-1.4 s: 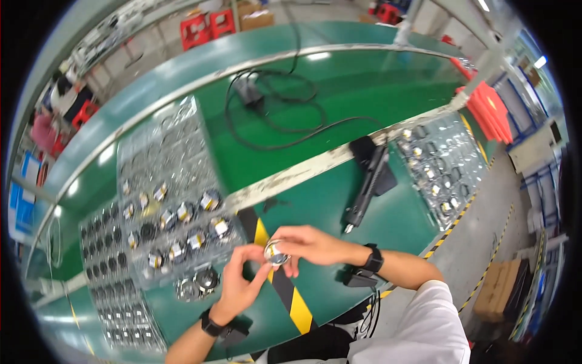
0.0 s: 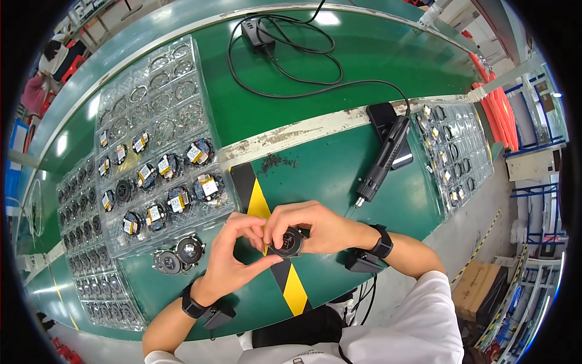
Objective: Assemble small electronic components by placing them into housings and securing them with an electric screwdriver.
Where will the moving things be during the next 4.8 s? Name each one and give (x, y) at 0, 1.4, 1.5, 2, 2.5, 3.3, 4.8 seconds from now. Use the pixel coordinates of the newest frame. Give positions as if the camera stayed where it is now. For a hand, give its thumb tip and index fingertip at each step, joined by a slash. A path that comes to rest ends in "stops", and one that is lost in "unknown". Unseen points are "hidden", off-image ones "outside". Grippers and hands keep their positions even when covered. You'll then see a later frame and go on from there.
black corded electric screwdriver: (383, 160) (383, 160) (383, 160) (383, 160) (382, 160) (381, 160) (326, 247)
left hand: (279, 259)/(264, 220) (103, 131)/(145, 137) (76, 134)/(112, 136) (140, 79)/(168, 97) (396, 210)/(382, 192) (295, 258)/(311, 216) (295, 256)/(299, 239)
right hand: (282, 254)/(281, 245) (219, 296)/(208, 257) (213, 290)/(211, 254) (206, 253)/(204, 202) (435, 40)/(424, 37) (388, 139)/(409, 131) (345, 262)/(381, 226)

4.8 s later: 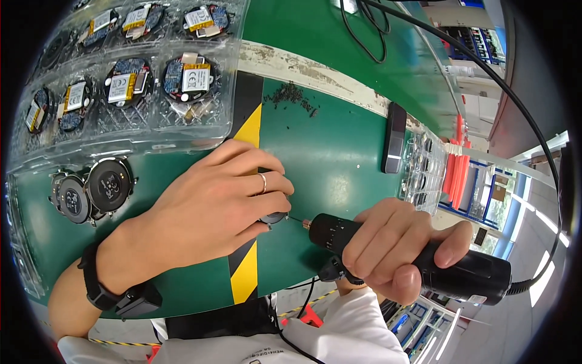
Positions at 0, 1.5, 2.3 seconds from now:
round smartwatch case with black back: (271, 207) (269, 206) (269, 195)
black corded electric screwdriver: (409, 259) (400, 263) (436, 277)
left hand: (261, 230)/(281, 211) (260, 231)/(277, 211) (277, 215)/(290, 175)
right hand: (398, 276)/(451, 247) (411, 273)/(453, 253) (423, 195)/(441, 166)

